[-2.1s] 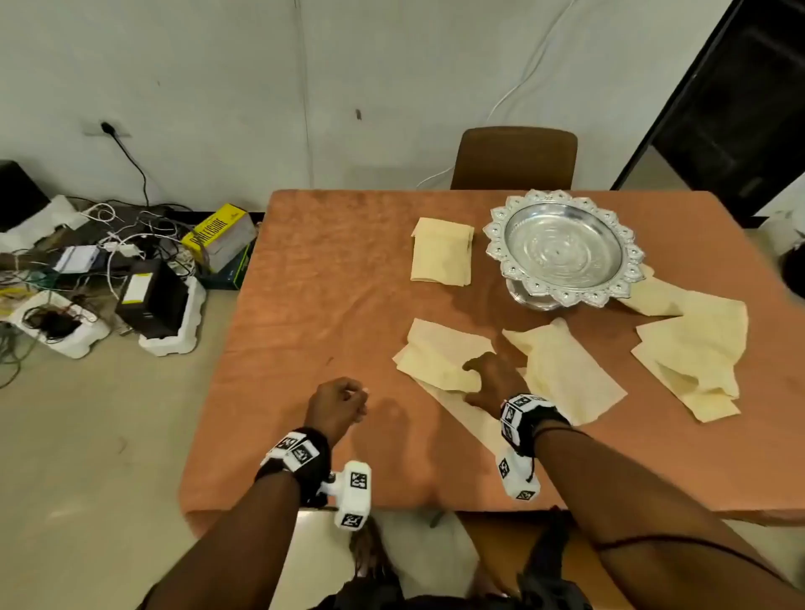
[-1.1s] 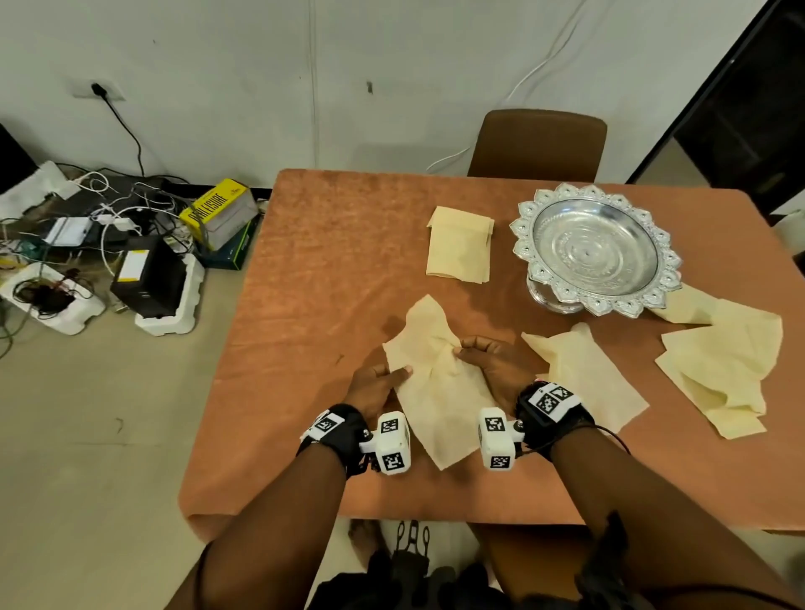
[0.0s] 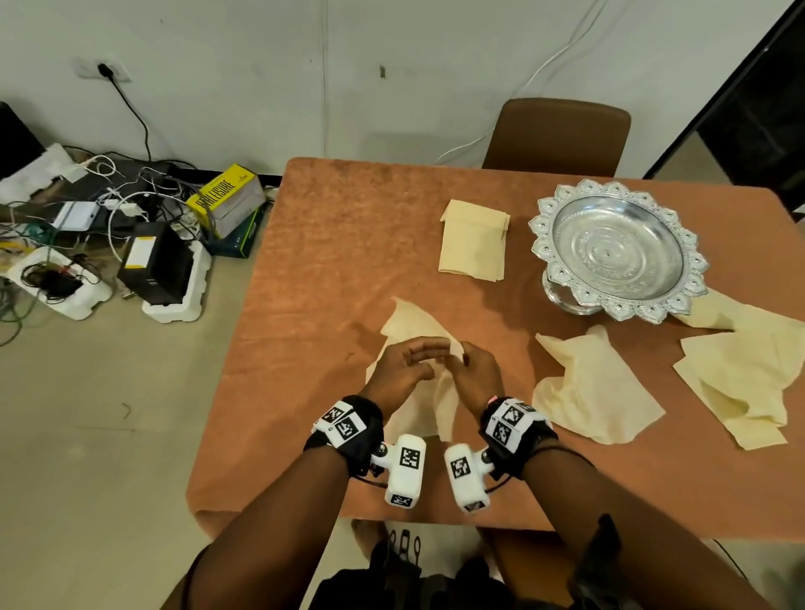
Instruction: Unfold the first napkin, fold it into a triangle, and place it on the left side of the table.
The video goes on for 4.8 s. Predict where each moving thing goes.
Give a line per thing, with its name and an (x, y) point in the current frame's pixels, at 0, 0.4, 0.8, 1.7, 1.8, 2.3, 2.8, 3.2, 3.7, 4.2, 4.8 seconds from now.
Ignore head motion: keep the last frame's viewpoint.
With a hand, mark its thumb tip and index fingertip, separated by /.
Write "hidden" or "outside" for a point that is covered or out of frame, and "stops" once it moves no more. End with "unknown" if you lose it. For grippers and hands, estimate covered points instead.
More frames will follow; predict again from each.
pale yellow napkin: (418, 369) (459, 364) (465, 392) (385, 424) (393, 425) (419, 420) (411, 411) (410, 406) (379, 425) (384, 430) (386, 446)
left hand: (428, 374)/(447, 347) (392, 358)/(379, 381) (418, 374)/(402, 382) (321, 436)/(311, 449) (316, 423)/(306, 432) (411, 443)/(396, 387) (394, 431)/(382, 376) (395, 400)/(398, 372) (359, 316)/(361, 333) (344, 366)/(340, 349) (387, 370)/(396, 361)
right hand: (447, 356)/(441, 349) (508, 364)/(505, 375) (512, 395)/(508, 399) (459, 401)/(458, 397) (463, 395)/(463, 386) (476, 389)/(487, 392) (459, 379)/(463, 359) (452, 356)/(449, 348) (379, 430)/(370, 417) (431, 425)/(428, 426) (426, 467)/(433, 458)

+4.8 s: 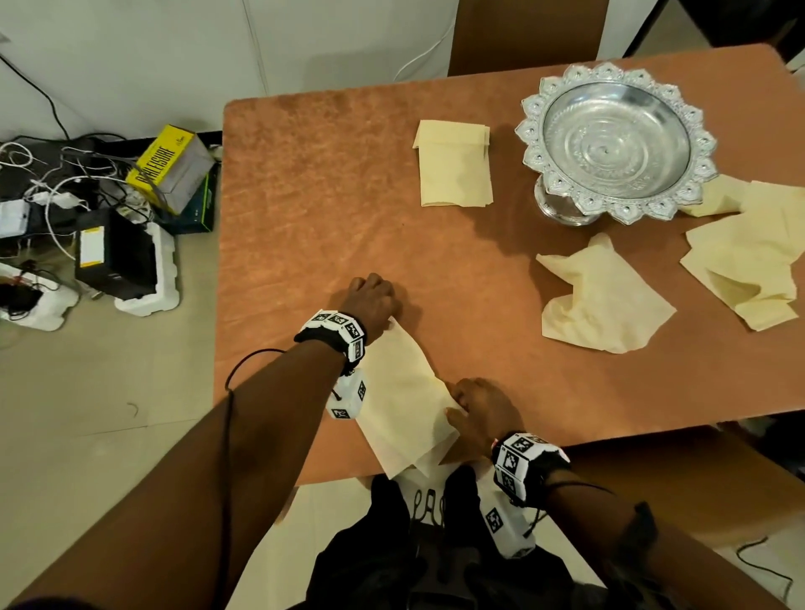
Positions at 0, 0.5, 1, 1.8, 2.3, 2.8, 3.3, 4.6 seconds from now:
pale yellow napkin: (402, 399) (404, 380) (385, 360) (386, 361) (392, 356) (389, 353) (388, 352) (345, 358)
left hand: (388, 323)/(395, 312) (357, 319)/(353, 316) (314, 321)/(292, 321) (320, 344)/(306, 355) (323, 360)/(309, 366) (375, 348)/(380, 335) (314, 330)/(314, 326) (336, 329)/(343, 337)
right hand: (447, 411)/(452, 401) (478, 360)/(467, 358) (458, 344)/(465, 343) (456, 328)/(456, 325) (465, 304)/(460, 305) (400, 329)/(394, 332) (463, 306)/(460, 304) (334, 317)/(331, 305)

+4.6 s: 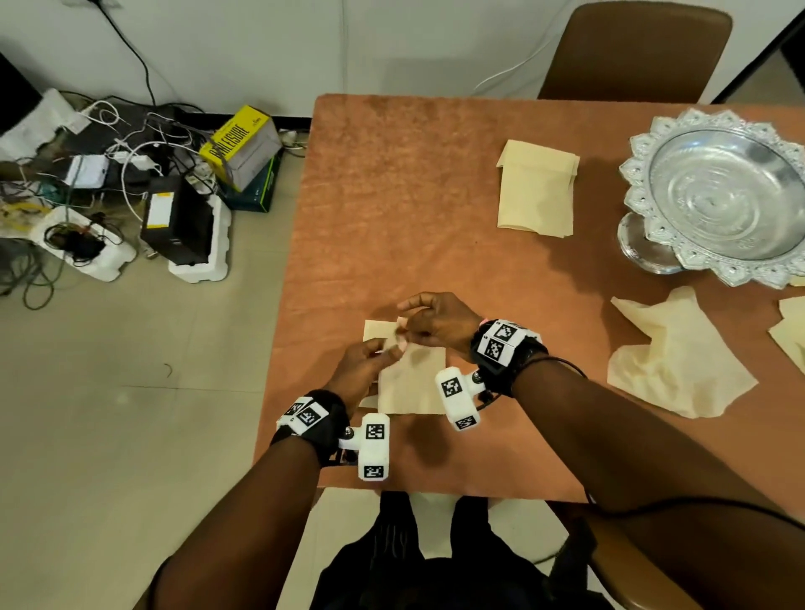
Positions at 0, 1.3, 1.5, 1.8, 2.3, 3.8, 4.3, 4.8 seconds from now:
pale yellow napkin: (407, 371) (401, 366) (405, 368) (406, 367) (416, 364) (418, 384) stops
left hand: (406, 341)/(407, 348) (397, 364)/(396, 359) (392, 341)/(392, 330) (393, 330)/(393, 315) (390, 352)/(378, 350) (408, 330)/(409, 338) (418, 337)/(425, 328) (400, 333)/(410, 320)
right hand: (404, 328)/(401, 315) (448, 321)/(446, 312) (443, 348)/(448, 347) (425, 382)/(442, 380) (447, 359)/(455, 361) (413, 379)/(411, 363) (429, 376)/(418, 365) (433, 379)/(426, 366)

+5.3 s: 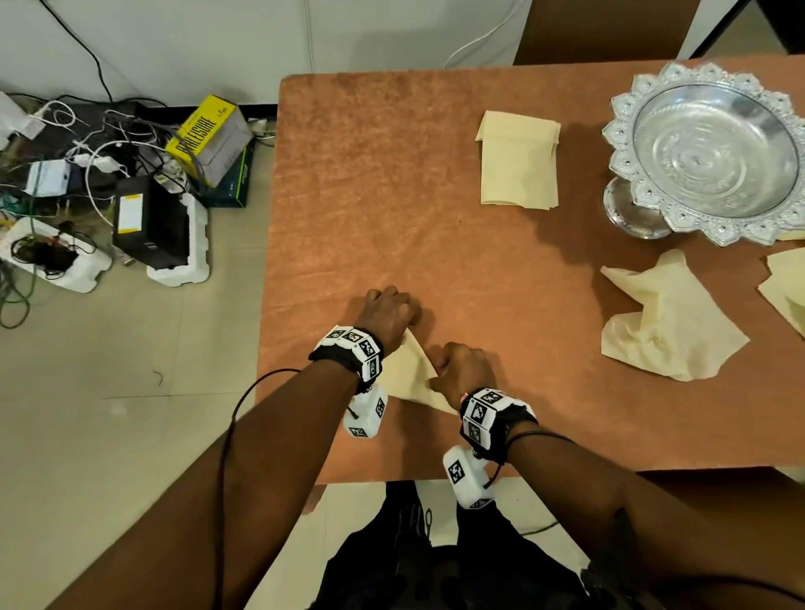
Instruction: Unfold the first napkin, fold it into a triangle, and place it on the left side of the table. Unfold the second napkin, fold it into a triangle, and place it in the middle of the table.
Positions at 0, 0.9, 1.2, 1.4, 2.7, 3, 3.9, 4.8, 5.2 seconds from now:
pale yellow napkin: (670, 319) (670, 319) (670, 319) (670, 319) (670, 319) (670, 319) (670, 319) (667, 319) (700, 321)
left hand: (397, 335)/(411, 319) (355, 394)/(363, 382) (356, 385)/(356, 373) (365, 381)/(363, 379) (359, 398)/(360, 384) (381, 369)/(372, 376) (605, 402)/(608, 399) (637, 352)/(603, 329) (633, 351)/(608, 343)
right hand: (429, 385)/(437, 372) (442, 387)/(429, 378) (429, 379)/(444, 375) (437, 387)/(442, 376) (447, 389)/(447, 378) (480, 385)/(481, 385) (737, 340)/(742, 343) (695, 301)/(697, 291) (752, 302)/(768, 309)

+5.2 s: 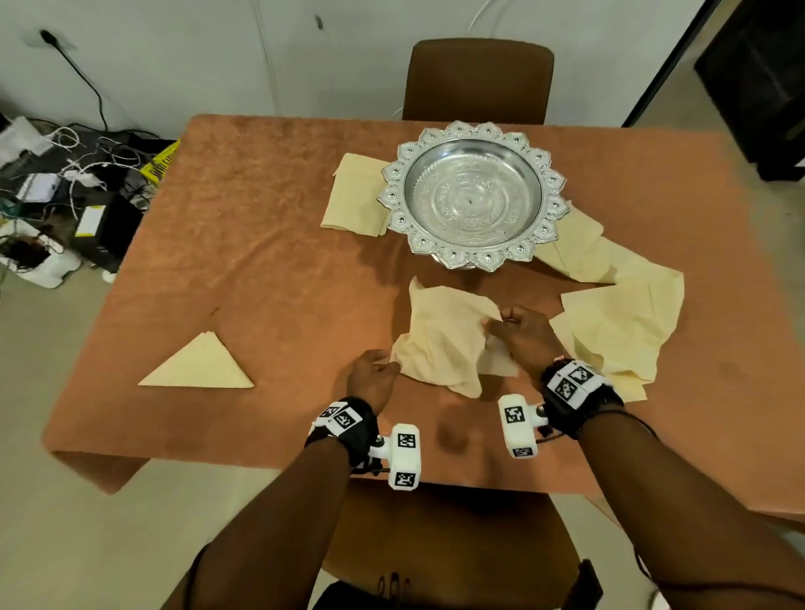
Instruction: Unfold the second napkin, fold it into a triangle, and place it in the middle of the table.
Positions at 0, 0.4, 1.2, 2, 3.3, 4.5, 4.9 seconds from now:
pale yellow napkin: (450, 337) (486, 372) (463, 396) (452, 399) (428, 431) (436, 363) (429, 389)
left hand: (398, 361)/(389, 355) (419, 337)/(422, 355) (376, 386)/(369, 355) (372, 403)/(380, 388) (367, 463)/(371, 457) (367, 426)/(371, 413) (362, 448)/(359, 446)
right hand: (483, 321)/(490, 327) (537, 374)/(536, 366) (540, 391)/(535, 373) (544, 403)/(536, 385) (505, 495)/(493, 488) (503, 430)/(501, 419) (509, 449)/(509, 443)

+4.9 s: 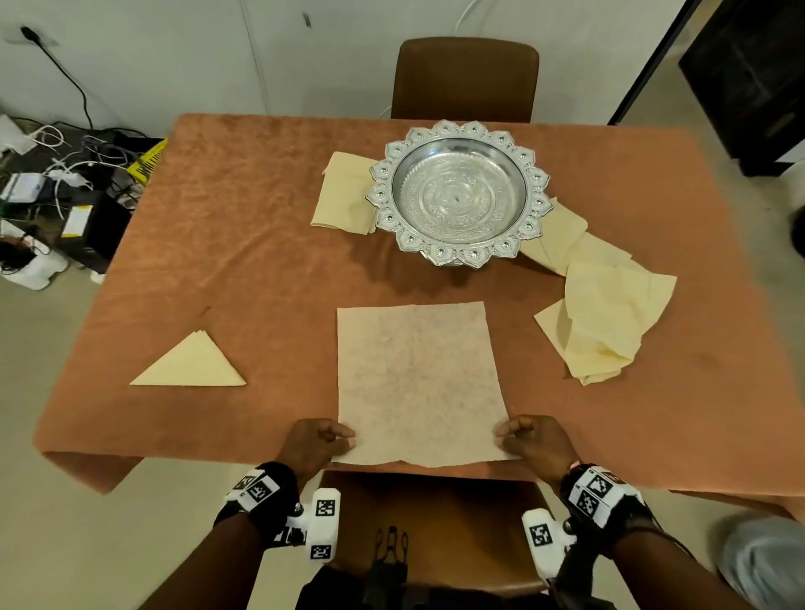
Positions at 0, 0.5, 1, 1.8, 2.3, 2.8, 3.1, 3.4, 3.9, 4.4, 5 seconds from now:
pale yellow napkin: (419, 384) (419, 388) (419, 388) (413, 349) stops
left hand: (354, 443)/(351, 440) (340, 462)/(355, 442) (349, 454)/(347, 456) (360, 336)/(356, 334) (352, 315)/(345, 308) (357, 368)/(339, 372) (356, 376)/(334, 368) (350, 386)/(335, 369) (383, 353)/(385, 359) (341, 348)/(345, 350) (366, 322)/(362, 312)
right hand: (497, 440)/(497, 434) (511, 461)/(499, 440) (506, 454)/(500, 438) (471, 316)/(478, 324) (473, 310)/(478, 313) (480, 362)/(493, 362) (490, 374)/(493, 366) (494, 374)/(493, 367) (441, 354)/(436, 352) (479, 339)/(473, 339) (477, 315)/(477, 304)

